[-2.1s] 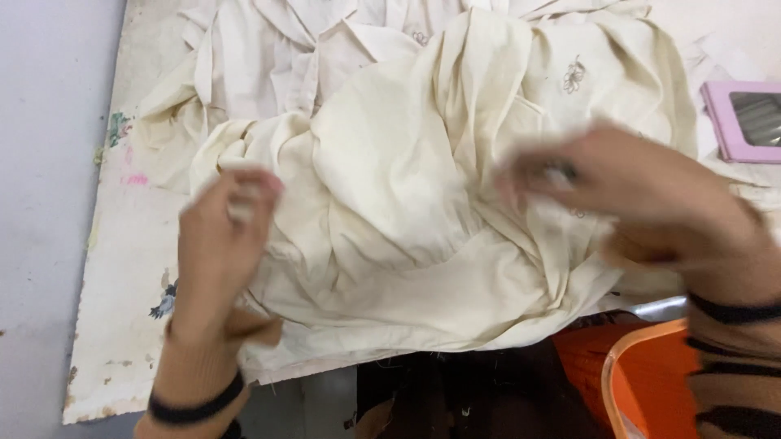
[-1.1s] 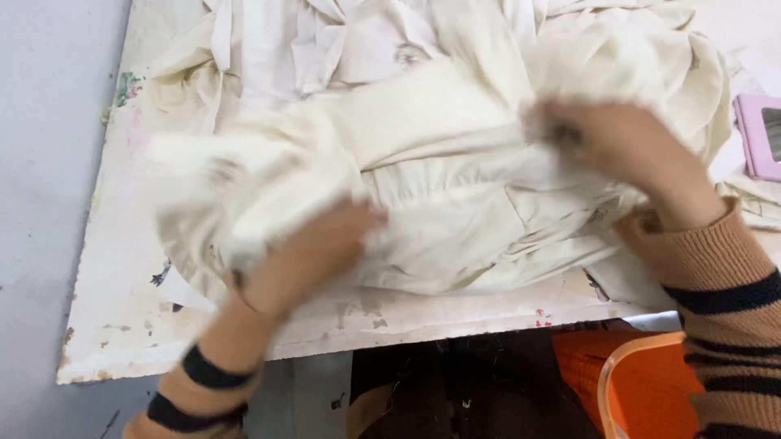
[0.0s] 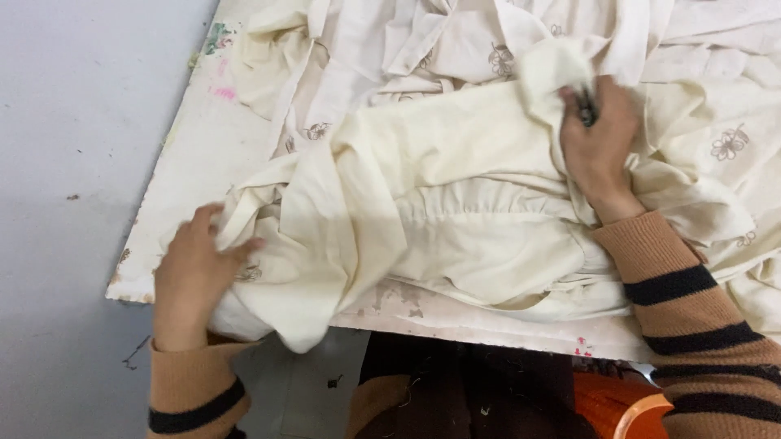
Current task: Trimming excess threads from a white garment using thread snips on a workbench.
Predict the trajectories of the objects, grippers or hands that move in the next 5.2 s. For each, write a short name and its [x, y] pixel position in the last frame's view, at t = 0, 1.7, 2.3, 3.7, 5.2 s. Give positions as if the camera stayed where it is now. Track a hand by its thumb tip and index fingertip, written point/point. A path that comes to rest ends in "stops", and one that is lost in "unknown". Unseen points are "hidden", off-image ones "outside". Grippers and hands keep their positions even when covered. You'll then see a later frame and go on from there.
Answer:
cream embroidered garment: [464, 201] [526, 203] [523, 196] [454, 197] [526, 176]
teal and black thread snips: [586, 107] [629, 164] [685, 237] [494, 241] [578, 254]
left hand: [255, 237]/[231, 209] [169, 215]/[159, 226] [487, 211]/[491, 196] [391, 254]/[410, 266] [463, 246]/[469, 254]
right hand: [562, 86]/[580, 102] [614, 123]/[610, 114] [580, 219]/[588, 186] [470, 231]/[446, 230] [491, 255]/[492, 235]

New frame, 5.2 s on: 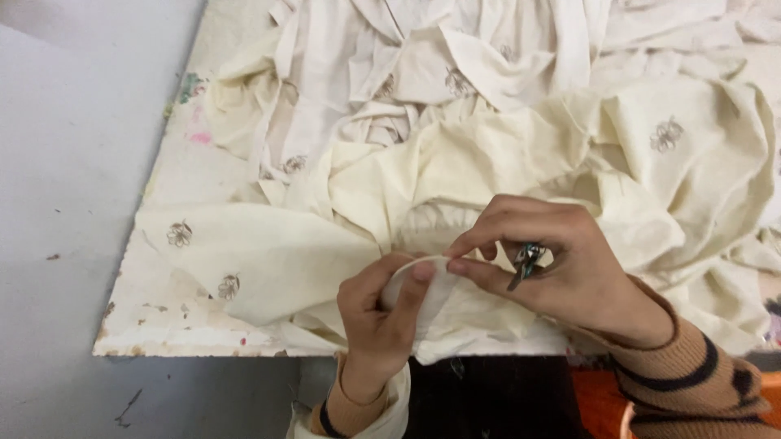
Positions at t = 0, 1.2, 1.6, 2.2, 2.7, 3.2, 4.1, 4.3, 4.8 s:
cream embroidered garment: [476, 195] [484, 198] [486, 206] [490, 213] [478, 216] [472, 216] [473, 212] [471, 219] [521, 224]
teal and black thread snips: [526, 262] [577, 264] [537, 288] [535, 306] [521, 408] [541, 322] [521, 295] [496, 309] [673, 248]
left hand: [425, 267]/[435, 273] [436, 275]/[447, 287] [442, 294]/[459, 302] [447, 306]/[462, 311] [453, 316]/[464, 317] [456, 316]/[471, 314] [419, 332]/[420, 336] [424, 327]/[425, 330] [490, 212]/[461, 233]
right hand: [451, 272]/[447, 254] [574, 276]/[578, 233] [534, 281]/[528, 274] [530, 300]/[522, 291] [497, 428]/[479, 391] [507, 349]/[512, 314] [518, 305]/[517, 290] [491, 300]/[485, 297] [564, 249]/[592, 239]

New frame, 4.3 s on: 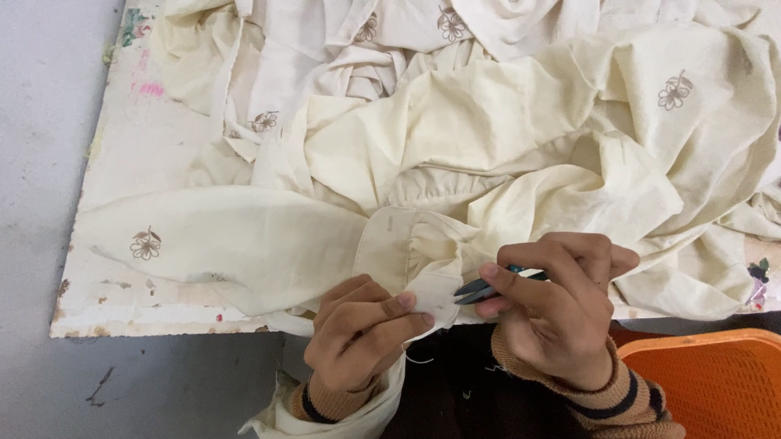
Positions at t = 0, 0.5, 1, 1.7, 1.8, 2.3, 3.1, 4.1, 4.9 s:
cream embroidered garment: [476, 183] [554, 192] [605, 90] [609, 96] [619, 94] [640, 85] [615, 109] [604, 102] [653, 87]
teal and black thread snips: [500, 283] [743, 220] [709, 114] [766, 113] [708, 131] [705, 143] outside [766, 272] [758, 167]
left hand: [423, 307]/[424, 309] [516, 177]/[480, 204] [533, 123]/[524, 167] [526, 135]/[519, 176] [526, 140]/[516, 170] [572, 142]/[568, 132] [576, 136]/[488, 178] [520, 52]/[496, 100] [585, 129]/[543, 38]
right hand: [494, 273]/[489, 271] [601, 221]/[640, 210] [668, 93]/[613, 104] [723, 157]/[681, 127] [688, 167]/[632, 130] [666, 195]/[663, 100] outside [580, 202]/[645, 164] [739, 222]/[686, 150]

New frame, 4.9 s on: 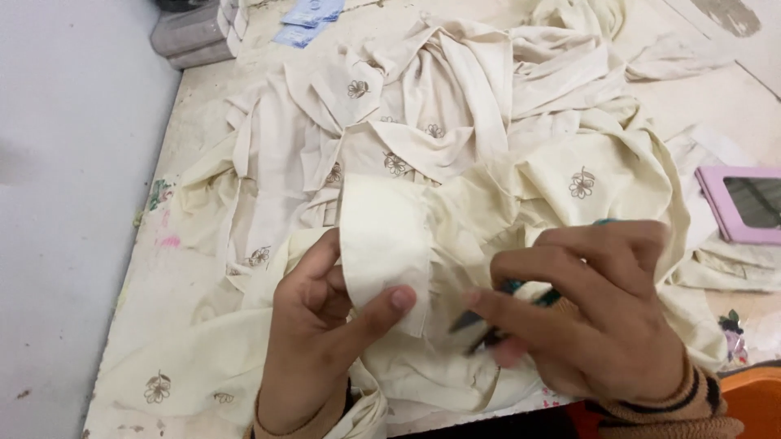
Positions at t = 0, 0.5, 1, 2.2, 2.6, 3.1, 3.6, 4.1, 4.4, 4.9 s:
cream embroidered garment: [458, 256] [445, 266] [448, 268] [461, 264] [451, 269] [447, 265] [458, 267] [442, 271] [448, 271] [450, 273]
teal and black thread snips: [512, 307] [505, 320] [639, 347] [572, 382] [502, 291] [533, 306] [540, 292] [491, 291] stops
left hand: [412, 294]/[395, 230] [421, 309]/[407, 245] [391, 312]/[414, 323] [371, 288]/[396, 296] [396, 302]/[417, 307] [409, 306]/[421, 301] [411, 342]/[419, 344] [432, 347]/[446, 352] [436, 342]/[441, 355] [439, 335]/[445, 346]
right hand: [501, 348]/[480, 296] [465, 340]/[460, 327] [544, 336]/[604, 326] [505, 376]/[500, 305] [493, 308]/[474, 280] [458, 324]/[465, 290] [566, 310]/[510, 268] [491, 307]/[475, 270] [489, 296]/[484, 281] [494, 276]/[484, 279]

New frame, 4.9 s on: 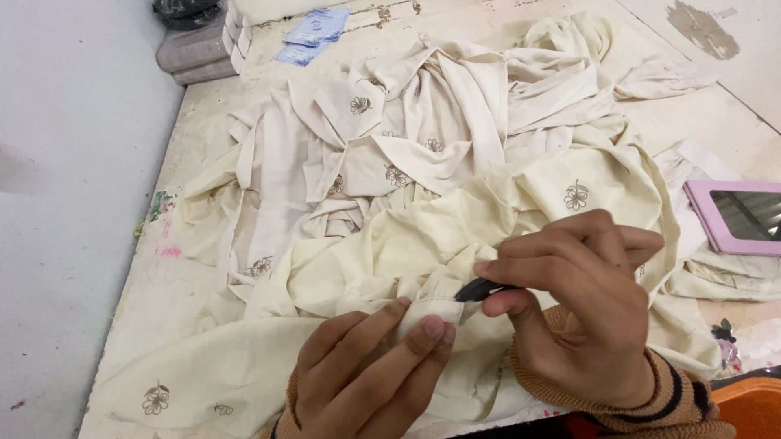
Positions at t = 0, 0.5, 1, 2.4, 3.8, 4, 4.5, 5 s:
cream embroidered garment: [451, 268] [450, 267] [449, 269] [439, 272] [439, 277] [448, 275] [450, 272] [429, 259]
teal and black thread snips: [486, 288] [489, 288] [486, 276] [505, 232] [546, 353] [552, 338] [547, 332] [481, 336]
left hand: [441, 326]/[448, 336] [434, 324]/[445, 330] [416, 321]/[421, 323] [391, 294]/[380, 287] [438, 345]/[417, 341] [454, 355]/[422, 348] [425, 303]/[389, 307] [395, 310]/[396, 304]
right hand: [492, 271]/[482, 273] [494, 275]/[491, 273] [470, 275]/[468, 259] [526, 239]/[484, 221] [456, 322]/[457, 310] [472, 333]/[468, 318] [466, 308]/[483, 286] [444, 302]/[454, 302]

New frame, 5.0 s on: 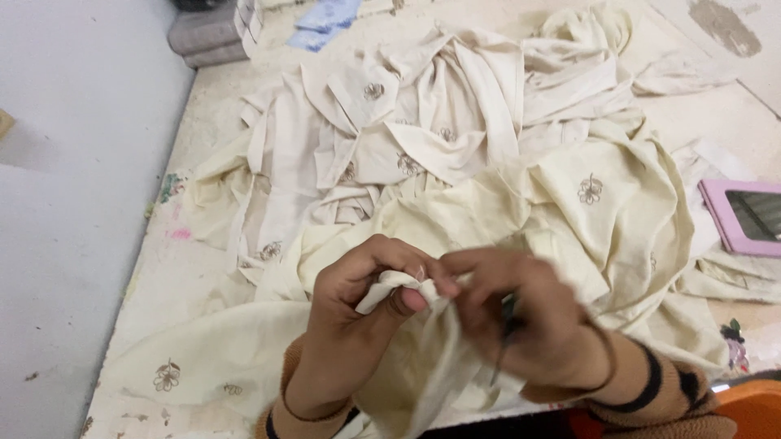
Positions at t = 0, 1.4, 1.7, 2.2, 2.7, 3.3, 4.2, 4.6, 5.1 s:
cream embroidered garment: [458, 244] [472, 241] [481, 254] [465, 250] [478, 251] [471, 251] [482, 253] stops
teal and black thread snips: [506, 323] [556, 302] [538, 242] [498, 276] [581, 298] [500, 271] [571, 281] [552, 270] [656, 301]
left hand: [426, 292]/[424, 287] [447, 300]/[474, 286] [447, 287]/[454, 285] [451, 284]/[452, 284] [455, 286]/[465, 283] [448, 288]/[457, 278] [467, 282]/[480, 283] [463, 290]/[477, 289] [489, 312]/[482, 298]
right hand: [469, 289]/[480, 288] [474, 322]/[489, 261] [508, 285]/[508, 207] [489, 278]/[489, 261] [517, 295]/[515, 278] [489, 265]/[491, 265] [542, 299]/[545, 247] [532, 254]/[518, 267] [641, 324]/[621, 265]

